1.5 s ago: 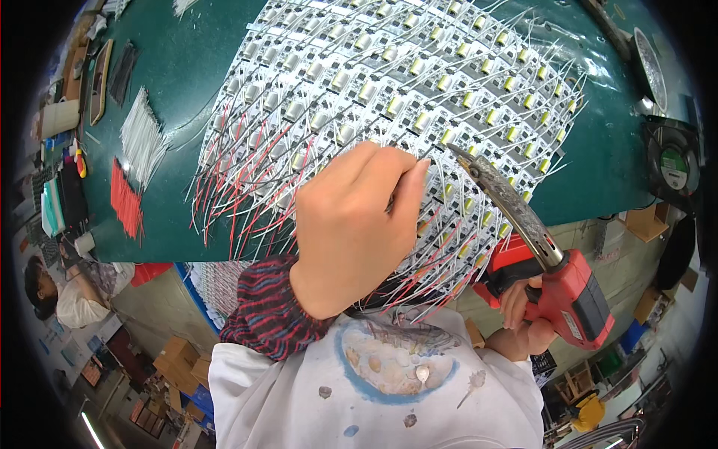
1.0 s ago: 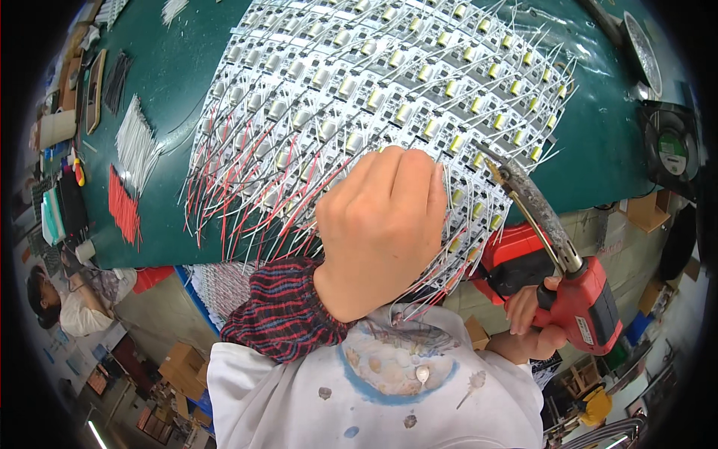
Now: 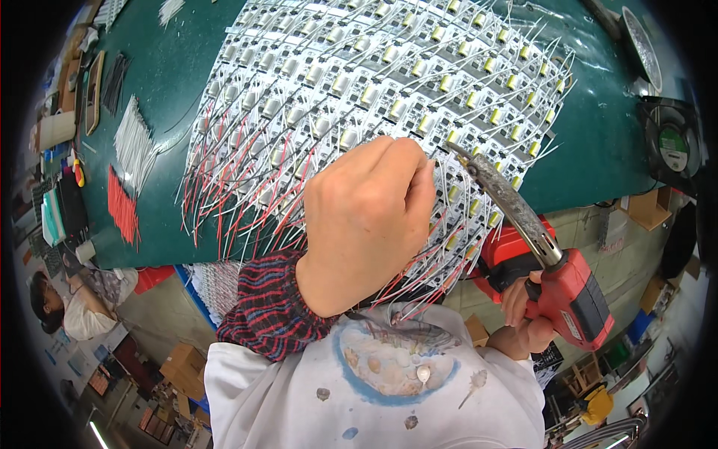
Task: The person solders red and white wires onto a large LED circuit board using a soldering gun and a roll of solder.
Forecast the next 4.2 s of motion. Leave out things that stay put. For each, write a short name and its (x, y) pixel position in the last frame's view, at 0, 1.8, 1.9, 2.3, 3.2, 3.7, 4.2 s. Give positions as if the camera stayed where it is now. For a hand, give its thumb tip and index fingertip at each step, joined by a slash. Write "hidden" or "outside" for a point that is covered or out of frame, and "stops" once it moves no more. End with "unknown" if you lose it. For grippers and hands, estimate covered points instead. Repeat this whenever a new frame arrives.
red soldering gun: (563, 281) (525, 243) (527, 243) (526, 248) (559, 273) (567, 305) (540, 300)
small bunch of black wires: hidden (125, 62) (125, 62) (128, 62) (232, 123) (382, 216) (408, 190)
left hand: (419, 166)/(413, 173) (128, 81)/(126, 80) (129, 78)/(128, 77) (123, 68)/(121, 69) (73, 55)/(78, 53) (403, 203)/(389, 212) (403, 201)/(387, 212)
right hand: (542, 350)/(531, 266) (508, 312)/(493, 232) (508, 311)/(493, 231) (505, 313)/(490, 233) (529, 339)/(525, 249) (534, 366)/(532, 281) (504, 358)/(503, 352)

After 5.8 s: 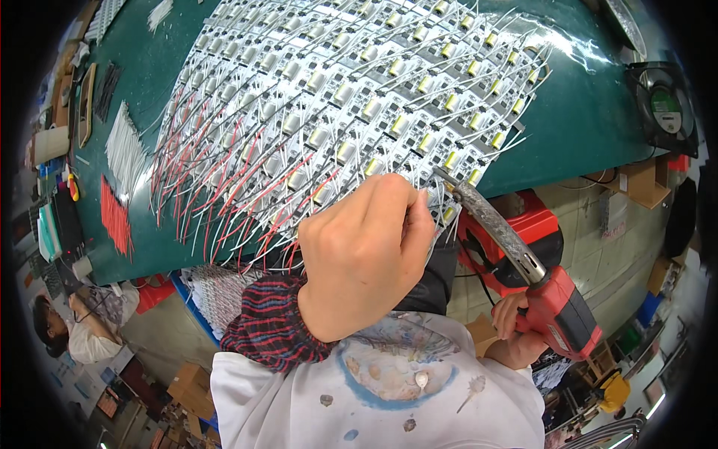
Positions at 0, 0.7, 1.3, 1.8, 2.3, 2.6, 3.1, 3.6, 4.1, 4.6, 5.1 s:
red soldering gun: (549, 296) (573, 295) (675, 115) (609, 303) (557, 303) (563, 307) (553, 301) (566, 300) (581, 240) (572, 226) (572, 217)
small bunch of black wires: (424, 187) hidden hidden (443, 198) (448, 194) (446, 194) (448, 192) (450, 189) hidden hidden hidden
left hand: (410, 197)/(404, 206) (419, 194)/(405, 205) (317, 252)/(309, 254) (425, 202)/(418, 212) (435, 204)/(421, 216) (423, 202)/(419, 215) (435, 204)/(418, 222) (431, 198)/(423, 211) (67, 58)/(77, 62) (116, 54)/(116, 62) (96, 98)/(96, 100)
right hand: (543, 363)/(515, 336) (556, 362)/(549, 279) (659, 117)/(645, 121) (582, 364)/(582, 279) (556, 368)/(547, 294) (550, 375)/(528, 315) (541, 359)/(520, 290) (550, 356)/(537, 281) (571, 290)/(552, 232) (547, 284)/(544, 223) (552, 267)/(536, 217)

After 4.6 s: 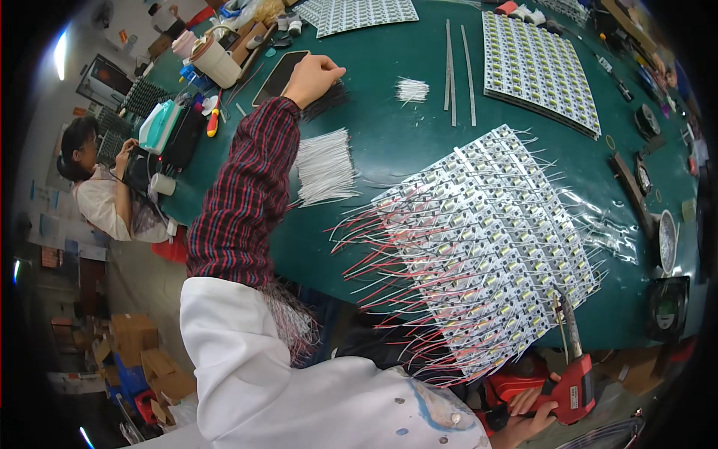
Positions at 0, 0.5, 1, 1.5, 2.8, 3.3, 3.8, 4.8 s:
red soldering gun: (573, 376) (575, 372) (573, 375) (578, 381) (569, 363) (600, 300) (543, 239) (554, 248)
small bunch of white wires: hidden hidden hidden (336, 123) (351, 197) (432, 168) (424, 189) (420, 187)
left hand: (342, 71)/(334, 75) (306, 89)/(300, 87) (325, 151)/(321, 144) (332, 137)/(324, 136) (348, 205)/(342, 201) (433, 172)/(421, 177) (434, 183)/(421, 186) (430, 176)/(422, 177)
right hand: (547, 405)/(557, 372) (551, 399)/(553, 369) (555, 402)/(560, 372) (554, 408)/(565, 371) (543, 401)/(554, 358) (562, 368)/(580, 320) (537, 281)/(531, 267) (537, 299)/(541, 272)

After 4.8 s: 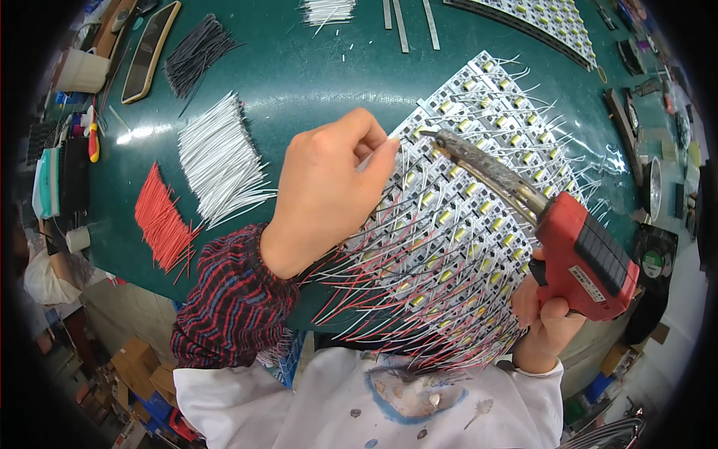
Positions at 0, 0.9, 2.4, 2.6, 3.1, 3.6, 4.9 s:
red soldering gun: (567, 230) (572, 248) (554, 251) (563, 254) (589, 278) (562, 265) (562, 287)
small bunch of white wires: (374, 154) (373, 187) (396, 182) (395, 181) (403, 190) (411, 200) (422, 212)
left hand: (387, 136)/(373, 139) (404, 166)/(392, 171) (410, 165)/(394, 172) (410, 164)/(394, 171) (417, 173)/(409, 180) (424, 187)/(414, 198) (439, 203)/(429, 211)
right hand: (553, 312)/(544, 246) (568, 327)/(552, 261) (543, 313)/(545, 277) (539, 313)/(547, 278) (574, 345)/(562, 278) (551, 339)/(550, 273) (554, 352)/(551, 296)

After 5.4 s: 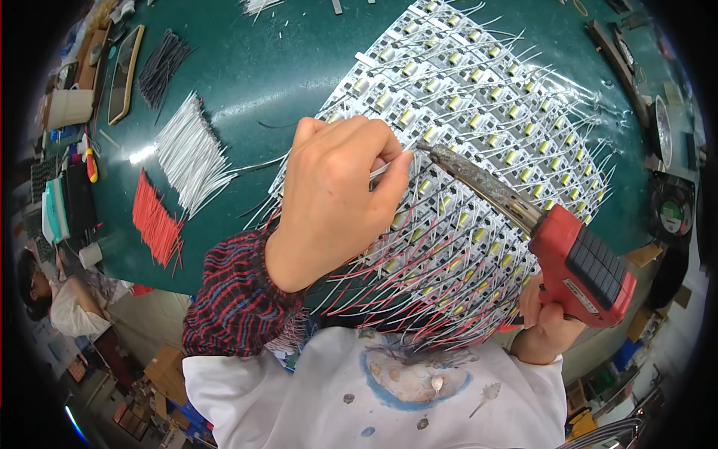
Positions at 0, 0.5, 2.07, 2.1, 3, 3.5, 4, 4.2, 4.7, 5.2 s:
red soldering gun: (558, 238) (565, 237) (581, 265) (581, 268) (574, 288) (559, 285) (560, 280) (572, 285) (580, 300) (555, 297)
small bunch of white wires: (380, 171) (382, 168) (407, 186) (408, 186) (433, 198) (427, 195) (424, 194) (428, 194) hidden hidden
left hand: (401, 158)/(386, 166) (399, 155)/(380, 164) (421, 174)/(413, 185) (421, 175)/(414, 184) (431, 186)/(435, 191) (430, 184)/(431, 188) (433, 186)/(429, 188) (437, 187)/(431, 188) (453, 211)/(461, 211) (447, 203)/(453, 207)
right hand: (552, 305)/(550, 256) (559, 315)/(550, 248) (566, 334)/(561, 261) (568, 337)/(560, 263) (553, 367)/(543, 291) (549, 342)/(530, 305) (561, 344)/(544, 285) (552, 360)/(540, 287) (567, 355)/(552, 285) (539, 342)/(533, 293)

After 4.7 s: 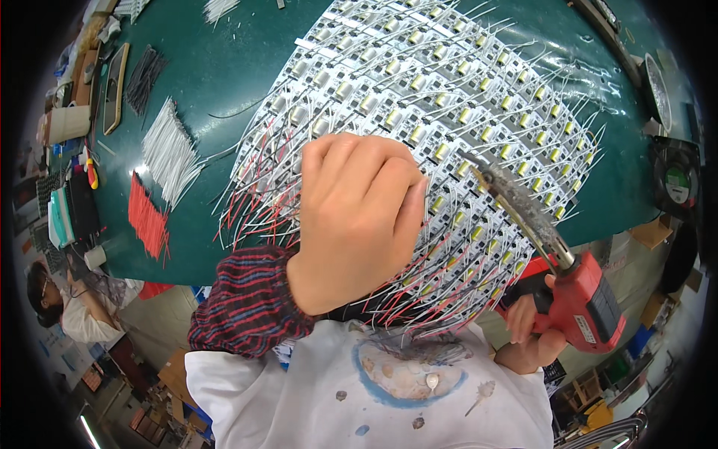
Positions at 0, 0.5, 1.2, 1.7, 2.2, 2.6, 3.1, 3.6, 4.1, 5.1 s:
red soldering gun: (576, 281) (548, 278) (564, 280) (578, 281) (578, 285) (573, 288) (581, 305) (560, 295) (567, 301) (562, 308)
small bunch of white wires: hidden hidden hidden (191, 148) (178, 152) (188, 135) (441, 189) (440, 188) (442, 187) (459, 209)
left hand: (408, 183)/(412, 180) (404, 175)/(406, 177) (390, 180)/(392, 178) (186, 161)/(180, 155) (178, 155)/(174, 156) (194, 164)/(194, 155) (433, 196)/(423, 204) (431, 200)/(420, 206) (432, 197)/(421, 203) (448, 217)/(441, 231)
right hand: (562, 345)/(543, 265) (530, 330)/(524, 275) (540, 343)/(535, 269) (553, 337)/(547, 269) (555, 339)/(549, 274) (553, 347)/(544, 275) (557, 362)/(550, 287) (541, 361)/(521, 297) (544, 375)/(528, 305) (546, 375)/(534, 306)

